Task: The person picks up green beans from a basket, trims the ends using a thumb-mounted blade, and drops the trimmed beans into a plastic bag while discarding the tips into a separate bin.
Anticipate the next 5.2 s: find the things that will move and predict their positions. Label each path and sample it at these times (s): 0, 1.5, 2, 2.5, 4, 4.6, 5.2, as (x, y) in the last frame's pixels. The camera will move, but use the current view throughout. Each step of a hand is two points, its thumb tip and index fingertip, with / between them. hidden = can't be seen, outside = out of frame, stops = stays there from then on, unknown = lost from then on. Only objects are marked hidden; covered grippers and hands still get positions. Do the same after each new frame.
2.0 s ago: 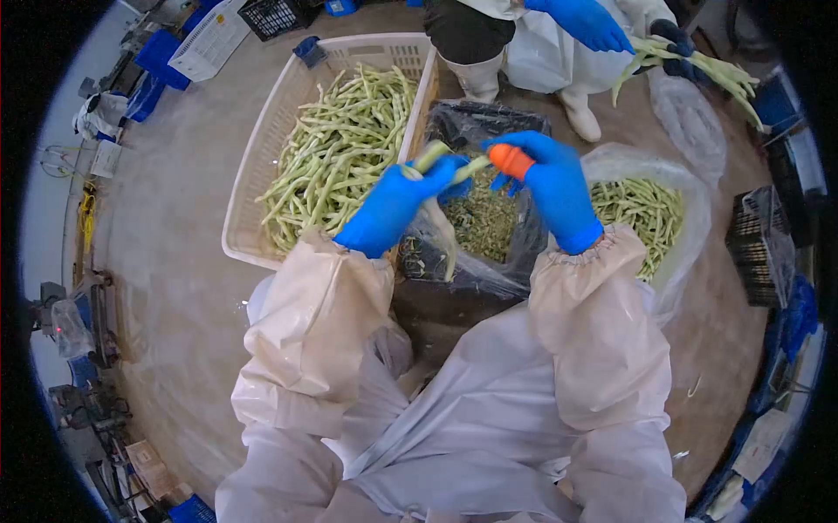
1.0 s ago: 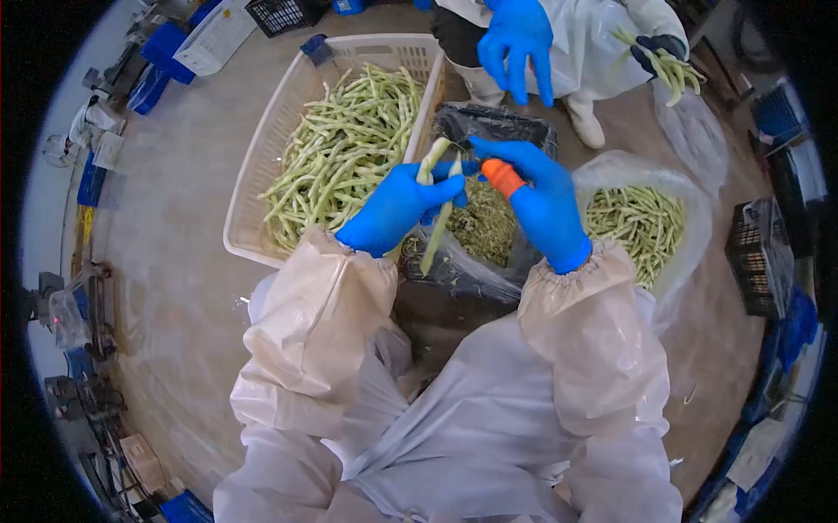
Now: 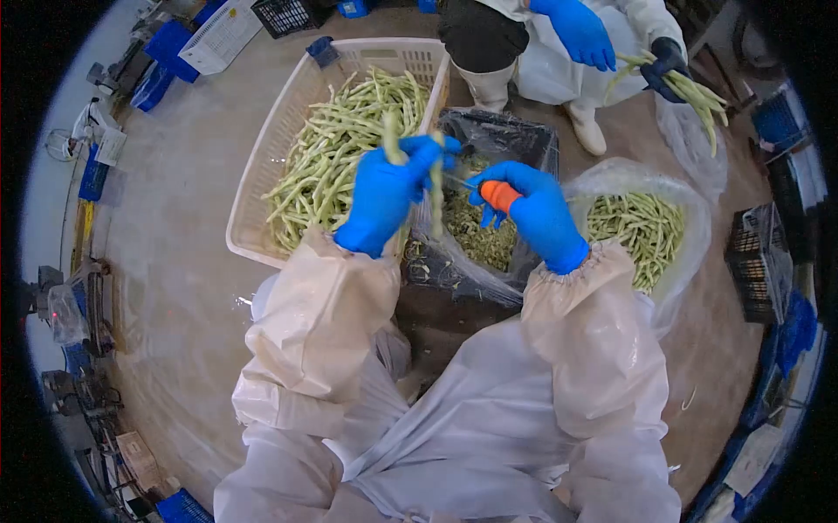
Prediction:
green bean pod: (436, 186) (474, 195) (398, 129) (451, 165) hidden hidden hidden
long green bean pod: (394, 149) (433, 182) (397, 199) (424, 168) (462, 197) (425, 147) (387, 133)
left hand: (438, 143)/(444, 148) (472, 202)/(474, 195) (394, 134)/(406, 124) (453, 165)/(448, 130) (469, 208)/(471, 182) (378, 115)/(390, 106) (317, 113)/(326, 101)
right hand: (489, 186)/(476, 186) (497, 188)/(481, 163) (533, 161)/(525, 137) (484, 197)/(484, 190) (485, 200)/(484, 195) (508, 169)/(501, 165) (477, 184)/(470, 171)

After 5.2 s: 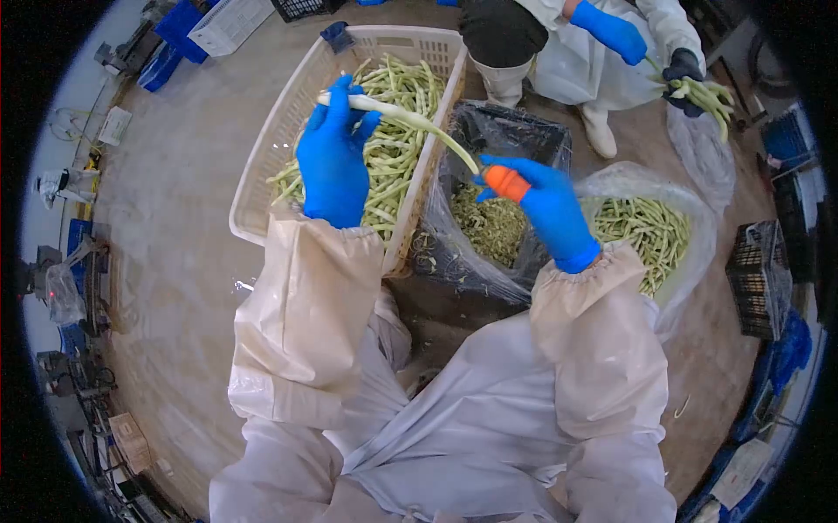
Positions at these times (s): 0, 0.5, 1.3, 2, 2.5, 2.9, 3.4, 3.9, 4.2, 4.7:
long green bean pod: (409, 118) (473, 179) (233, 110) hidden hidden hidden hidden hidden hidden hidden
left hand: (337, 92)/(346, 82) (473, 181)/(479, 159) (186, 115)/(185, 103) (388, 117)/(384, 103) (430, 130)/(426, 119) (430, 135)/(426, 125) (451, 151)/(441, 138) (439, 154)/(428, 141) (430, 156)/(420, 144) (429, 153)/(421, 146)
right hand: (497, 177)/(489, 163) (503, 195)/(508, 193) (498, 206)/(502, 203) (636, 251)/(634, 248) (576, 278)/(589, 271) (569, 291)/(584, 294) (573, 293)/(576, 296) (599, 287)/(601, 288) (617, 280)/(619, 281) (615, 277)/(619, 275)

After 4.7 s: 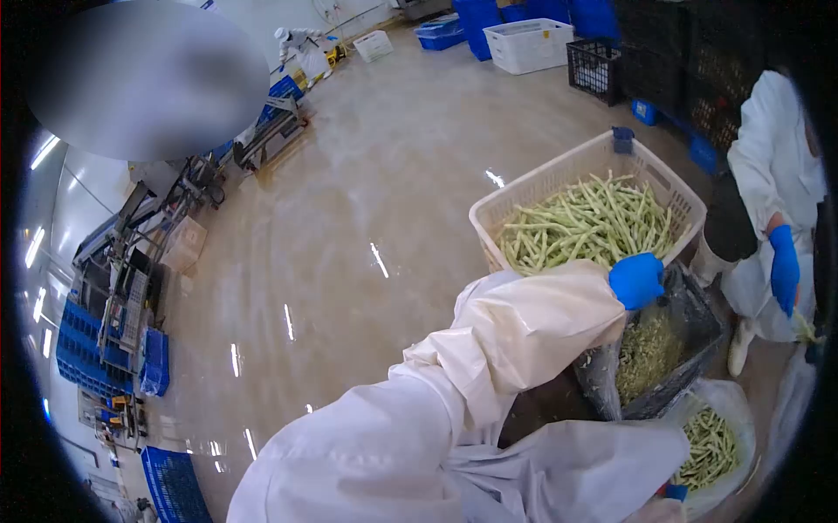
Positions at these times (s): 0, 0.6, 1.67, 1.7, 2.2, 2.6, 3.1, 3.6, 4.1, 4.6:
bunch of green beans: hidden (721, 487) hidden hidden (682, 333) (643, 242) (673, 331) (673, 303) (666, 309) (675, 295)
left hand: (659, 287)/(655, 278) (657, 284)/(657, 275) (691, 335)/(689, 335) (695, 342)/(693, 344) (704, 305)/(710, 327) (650, 206)/(655, 222) (675, 364)/(685, 339) (682, 329)/(682, 315) (668, 340)/(672, 321) (688, 305)/(691, 299)
right hand: (669, 470)/(672, 471) (701, 494)/(704, 494) unknown

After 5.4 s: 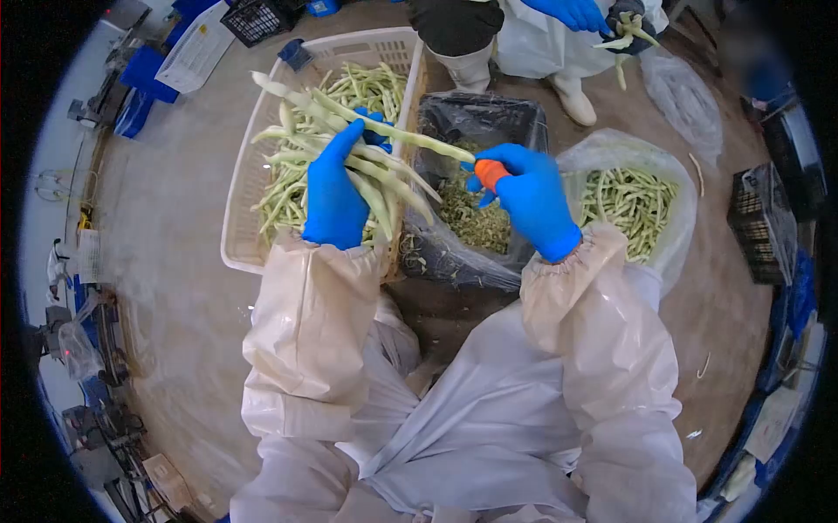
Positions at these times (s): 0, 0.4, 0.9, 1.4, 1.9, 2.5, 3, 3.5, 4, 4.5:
bunch of green beans: (351, 150) (417, 191) (379, 157) (387, 157) (256, 156) (425, 167) (398, 149) (434, 172) (403, 176) (419, 163)
left hand: (354, 125)/(364, 114) (429, 164)/(446, 159) (417, 156)/(418, 151) (422, 148)/(425, 142) (264, 130)/(270, 116) (446, 196)/(438, 164) (413, 181)/(395, 167) (452, 207)/(444, 175) (434, 170)/(440, 159) (461, 177)/(455, 147)
right hand: (479, 166)/(468, 163) (454, 235)/(440, 236) (498, 153)/(482, 150) (470, 174)/(459, 173) (493, 158)/(497, 134) (510, 144)/(487, 117) (503, 156)/(488, 142) (508, 141)/(493, 136) (531, 114)/(514, 108) (492, 144)/(478, 139)

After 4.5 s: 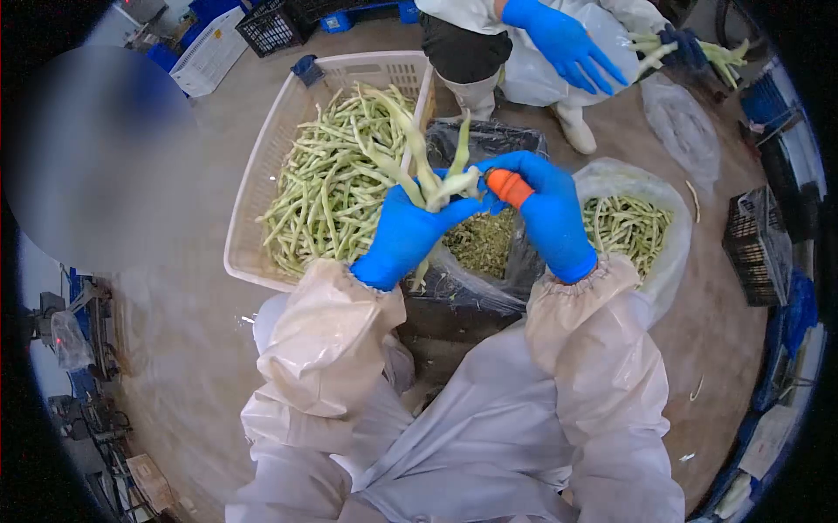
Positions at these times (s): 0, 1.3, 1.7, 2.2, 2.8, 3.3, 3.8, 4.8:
bunch of green beans: (428, 190) (322, 180) (316, 182) (317, 183) (265, 173) (420, 199) (397, 182) (434, 205)
long pale bean pod: hidden (366, 158) (375, 168) (385, 171) (465, 118) hidden hidden hidden
left hand: (468, 205)/(463, 175) (314, 142)/(321, 134) (299, 142)/(308, 141) (291, 142)/(314, 141) (293, 165)/(289, 171) (439, 206)/(426, 186) (422, 198)/(406, 178) (471, 221)/(460, 200)
right hand: (498, 175)/(485, 170) (436, 236)/(430, 214) (440, 230)/(419, 227) (457, 216)/(446, 204) (517, 168)/(515, 149) (466, 213)/(454, 204) (478, 195)/(471, 177) (492, 174)/(481, 171)

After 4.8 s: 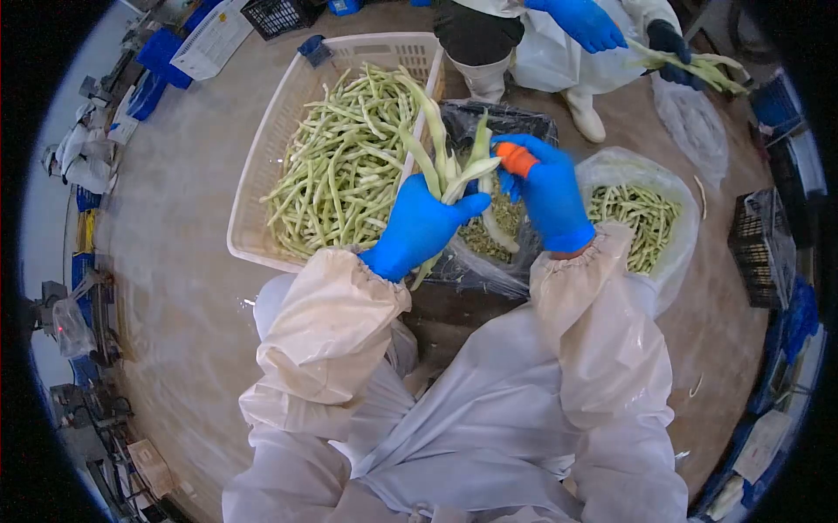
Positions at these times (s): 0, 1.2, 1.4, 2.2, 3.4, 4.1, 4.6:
bunch of green beans: (445, 180) (378, 179) (431, 190) (424, 174) (351, 159) (435, 160) (283, 138)
left hand: (483, 198)/(471, 177) (406, 152)/(424, 138) (466, 201)/(475, 180) (459, 182)/(456, 159) (378, 135)/(387, 133) (453, 165)/(449, 147) (310, 119)/(311, 106)
right hand: (506, 150)/(494, 148) (507, 161)/(503, 142) (511, 155)/(503, 129) (518, 153)/(506, 143) (490, 168)/(491, 155) (483, 174)/(474, 172) (505, 157)/(509, 124)

